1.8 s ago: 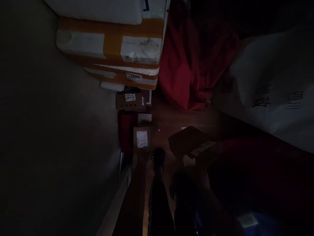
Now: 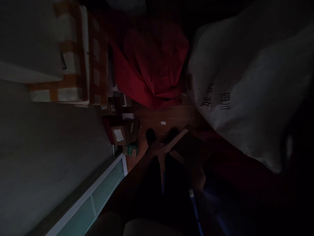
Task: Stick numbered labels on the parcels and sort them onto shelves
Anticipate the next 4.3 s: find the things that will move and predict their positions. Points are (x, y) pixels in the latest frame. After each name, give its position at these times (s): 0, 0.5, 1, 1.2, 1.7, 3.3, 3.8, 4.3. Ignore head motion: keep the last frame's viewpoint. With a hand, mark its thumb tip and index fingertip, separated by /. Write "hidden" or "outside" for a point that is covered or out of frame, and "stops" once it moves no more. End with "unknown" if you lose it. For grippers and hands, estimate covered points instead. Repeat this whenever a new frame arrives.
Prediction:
open brown cardboard box: (188, 149) (174, 136) (217, 145) (241, 167) (271, 180) hidden hidden hidden
large white zippered bag: (245, 85) (245, 85) (245, 85) (245, 85) (245, 85) (229, 97) (236, 93) (245, 88)

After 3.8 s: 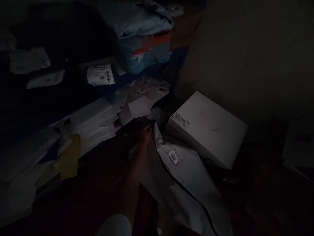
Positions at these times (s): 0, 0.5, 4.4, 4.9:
large white zippered bag: (182, 182) (183, 181) (181, 189) (176, 189)

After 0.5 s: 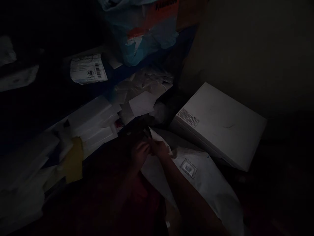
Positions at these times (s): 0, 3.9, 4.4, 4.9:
large white zippered bag: (191, 180) (189, 188) (183, 188) (173, 175)
left hand: (149, 145)/(150, 145) outside/(167, 201) outside/(188, 232) (133, 179)/(140, 153)

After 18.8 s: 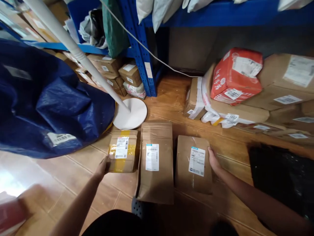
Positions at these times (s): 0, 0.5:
left hand: (108, 156)/(110, 160) (158, 167)/(163, 158)
right hand: (207, 146)/(204, 148) (202, 154)/(195, 157)

